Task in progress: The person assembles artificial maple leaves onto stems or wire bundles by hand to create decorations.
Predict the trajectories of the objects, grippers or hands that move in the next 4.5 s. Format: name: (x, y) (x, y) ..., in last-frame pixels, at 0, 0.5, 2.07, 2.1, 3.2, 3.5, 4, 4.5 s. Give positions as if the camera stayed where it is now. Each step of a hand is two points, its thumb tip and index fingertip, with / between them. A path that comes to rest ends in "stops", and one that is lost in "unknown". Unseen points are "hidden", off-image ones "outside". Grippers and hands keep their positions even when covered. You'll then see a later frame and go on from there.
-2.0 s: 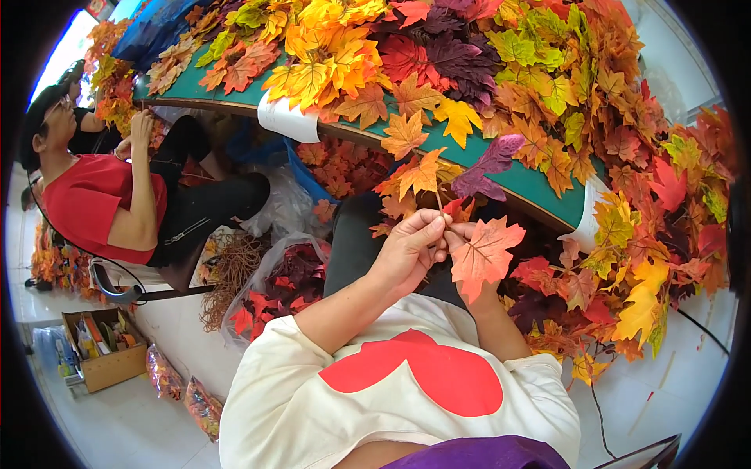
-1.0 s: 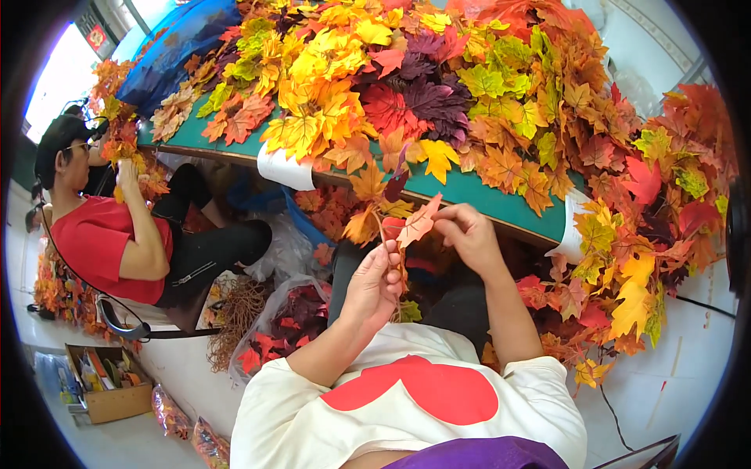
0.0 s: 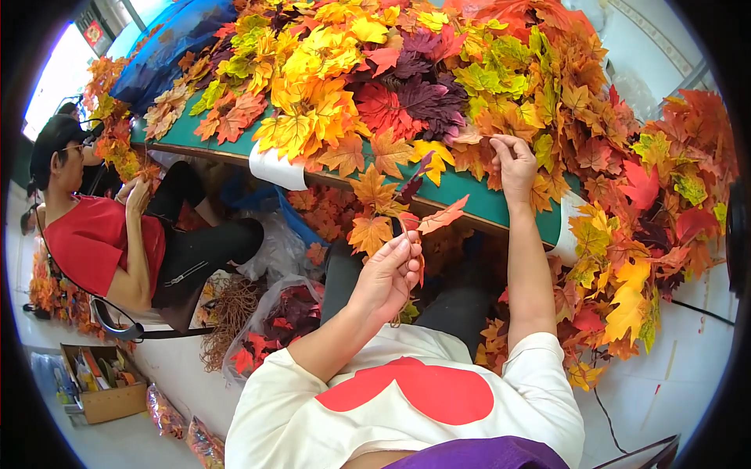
maple leaf garland on brown stem: (392, 215) (396, 213) (392, 220) (392, 219) (400, 221) (400, 221) (401, 225) (397, 235)
orange maple leaf: (473, 135) (483, 115) (411, 294) (417, 283) (434, 283) stops
left hand: (404, 242)/(414, 234) (409, 241)/(418, 233) (417, 237)/(421, 233) (418, 239)/(422, 234) (417, 243)/(423, 237) (418, 244)/(423, 239) (423, 250)/(425, 248) (419, 266)/(423, 256)
right hand: (496, 140)/(496, 137) (501, 113)/(500, 108) (416, 283)/(415, 270) (419, 270)/(419, 257) (436, 258)/(438, 248) (437, 258)/(440, 248) (439, 257)/(441, 254) (441, 269)/(439, 258)

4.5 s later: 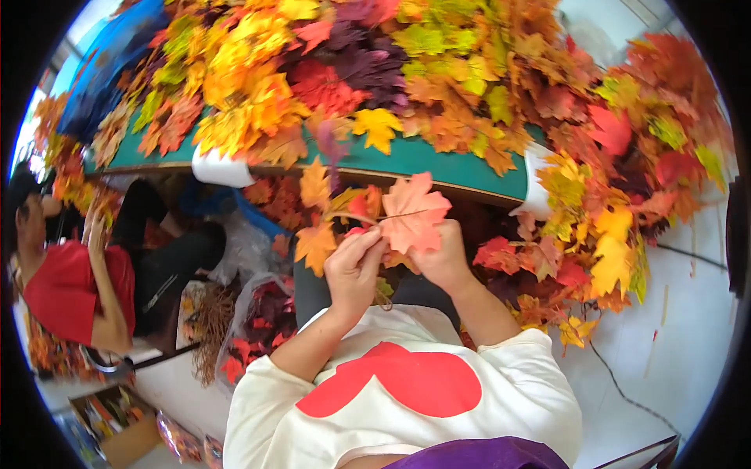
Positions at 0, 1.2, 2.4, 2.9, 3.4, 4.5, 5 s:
maple leaf garland on brown stem: (352, 213) (360, 219) (355, 209) (360, 204) (361, 205) (351, 193) (359, 199)
orange maple leaf: (399, 258) (396, 240) (362, 181) (373, 176) (379, 179) (362, 164) (370, 168)
yellow-green maple leaf: hidden hidden (422, 39) (422, 39) (420, 40) (405, 230) (392, 275)
left hand: (381, 242)/(383, 231) (389, 278)/(388, 270) (354, 244)/(350, 240) (357, 243)/(354, 236) (364, 243)/(364, 238) (361, 224)/(366, 215) (369, 232)/(371, 224)
right hand: (405, 242)/(401, 230) (389, 211)/(387, 207) (561, 168)/(568, 155) (481, 104)/(475, 99) (434, 55)/(440, 49) (420, 196)/(400, 176) (392, 244)/(395, 224)

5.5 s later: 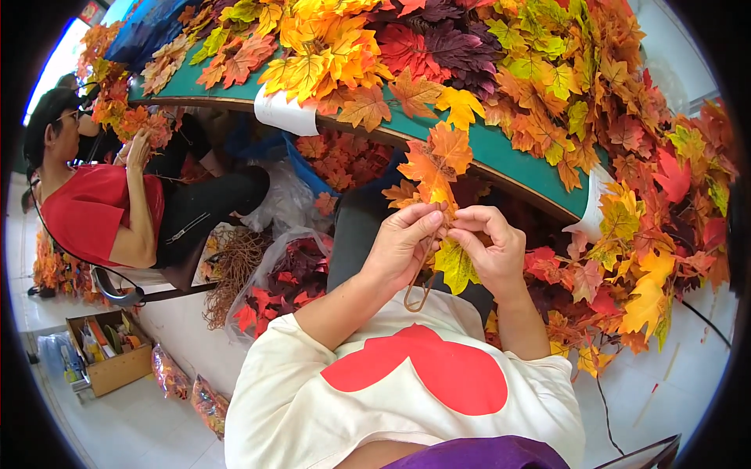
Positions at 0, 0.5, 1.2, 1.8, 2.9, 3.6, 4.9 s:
maple leaf garland on brown stem: (434, 176) (435, 176) (439, 179) (432, 194) (406, 181) (407, 177) (413, 164)
yellow-green maple leaf: (455, 264) (453, 268) (476, 244) (417, 218) (390, 156) (403, 168) (413, 151)
left hand: (435, 214)/(439, 206) (439, 219)/(441, 219) (438, 222)/(444, 200) (403, 208)/(415, 203) (405, 190)/(413, 187) (414, 192)/(422, 188) (415, 175)/(420, 174)
right hand: (456, 232)/(463, 215) (452, 233)/(460, 219) (459, 206)/(464, 194) (489, 226)/(463, 192) (422, 65)/(418, 50) outside outside

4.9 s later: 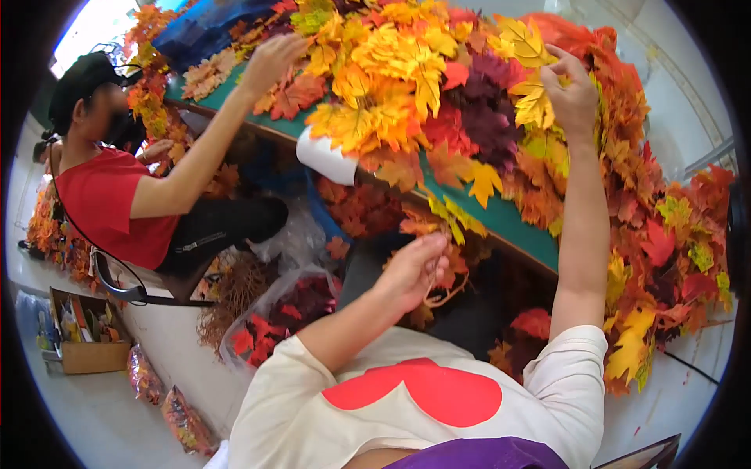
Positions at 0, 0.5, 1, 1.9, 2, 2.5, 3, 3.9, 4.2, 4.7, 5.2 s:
maple leaf garland on brown stem: (439, 229) (455, 232) (457, 236) (458, 238) (458, 238) (458, 239) (456, 242) (458, 251) (464, 252) (463, 249) (462, 242)
yellow-green maple leaf: (445, 218) (468, 206) (459, 224) (457, 229) (457, 230) (460, 232) (471, 235) (450, 232) (455, 230) (455, 223) (461, 212)
yellow maple leaf: (530, 82) (487, 282) (472, 299) (471, 300) (471, 300) (470, 300) (469, 301) (467, 302) (460, 302) (457, 306) (470, 274)
left hand: (439, 238)/(443, 237) (469, 242)/(470, 239) (465, 251)/(467, 248) (464, 253)/(466, 247) (464, 253)/(466, 247) (463, 254)/(465, 248) (467, 256)/(470, 254) (455, 283)/(462, 279) (443, 280)/(450, 284) (450, 289)/(454, 293) (455, 257)/(461, 258)
right hand: (549, 68)/(553, 70) (480, 286)/(488, 285) (481, 269)/(488, 263) (484, 269)/(488, 268) (483, 270)/(488, 268) (483, 270)/(488, 268) (484, 271)/(488, 267) (470, 267)/(472, 264) (462, 266)/(465, 263) (464, 267)/(463, 260) (597, 215)/(599, 214)

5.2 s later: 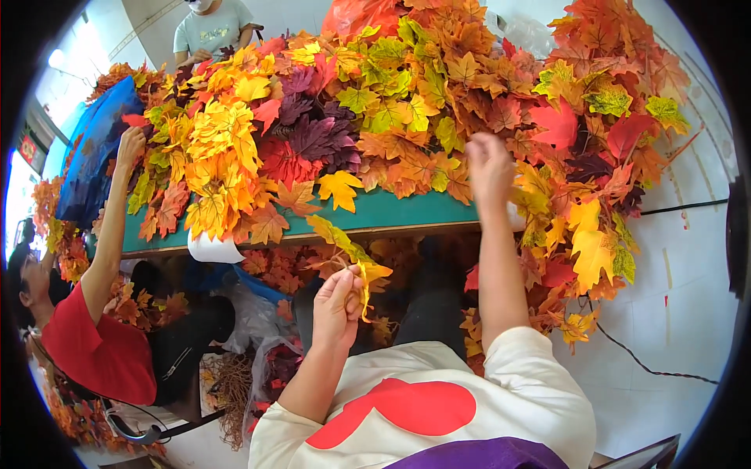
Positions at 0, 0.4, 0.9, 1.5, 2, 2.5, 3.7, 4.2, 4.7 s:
maple leaf garland on brown stem: (346, 256) (356, 252) (352, 253) (325, 261) (324, 263) (329, 263) (339, 265) (338, 271) (355, 267)
yellow-green maple leaf: (329, 231) (345, 227) (336, 220) (314, 233) (313, 235) (314, 239) (333, 228) (331, 238) (351, 223)
yellow maple leaf: (371, 279) (380, 275) (381, 275) (364, 262) (363, 265) (366, 266) (356, 270) (348, 280) (361, 284)
red-orange maple leaf: (505, 115) (506, 117) (476, 125) (368, 318) (369, 318) (376, 318) (386, 312) (388, 312) (395, 290)
left hand: (346, 273)/(355, 269) (355, 270)/(365, 263) (355, 262)/(364, 255) (349, 271)/(357, 266) (352, 273)/(359, 269) (355, 277)/(364, 273) (371, 289)/(369, 268) (367, 302)/(363, 274) (367, 291)/(363, 276)
right hand: (475, 143)/(478, 140) (508, 134)/(511, 135) (475, 131)/(485, 133) (374, 286)/(376, 280) (375, 284)/(377, 280) (376, 285)/(378, 276) (378, 275)/(381, 266) (372, 281)/(376, 273) (377, 260)/(378, 254)

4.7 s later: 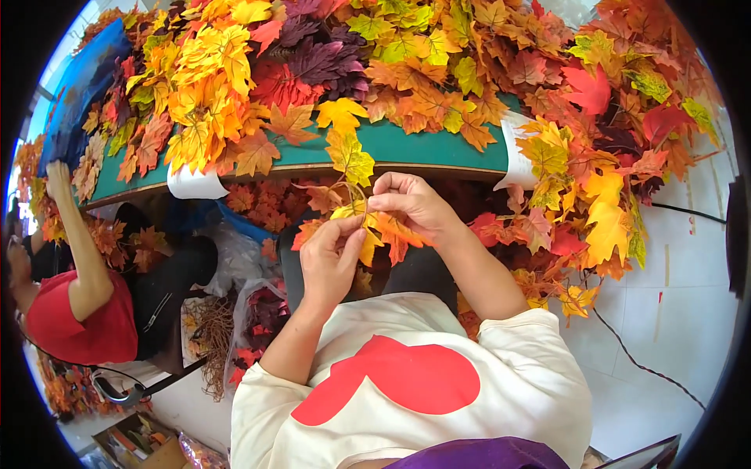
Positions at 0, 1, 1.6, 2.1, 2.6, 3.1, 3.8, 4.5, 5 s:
maple leaf garland on brown stem: (350, 205) (358, 210) (304, 232) (321, 191) (322, 186) (332, 187) (332, 198) (340, 196) (347, 204)
yellow maple leaf: (356, 225) (360, 215) (279, 245) (284, 210) (287, 204) (296, 204) (296, 204) (308, 200) (312, 203)
red-orange maple leaf: (397, 234) (404, 205) (354, 183) (313, 165) (312, 152) (318, 152) (324, 158) (341, 178) (345, 204)
red maple leaf: (283, 87) (283, 87) (283, 87) (277, 89) (283, 35) outside (372, 243) (372, 246) (353, 280)
left hand: (361, 233)/(358, 216) (338, 227)/(349, 219) (323, 222)/(326, 209) (317, 205)/(317, 193) (318, 201)/(319, 187) (320, 199)/(326, 186) (327, 206)/(332, 197) (342, 217)/(348, 211) (339, 230)/(342, 224)
right hand: (375, 199)/(377, 192) (376, 174)/(376, 172) (327, 224)/(323, 213) (291, 81)/(291, 74) (325, 22)/(324, 19) outside (357, 219)/(357, 212) (362, 220)/(361, 216) (351, 231)/(347, 231)

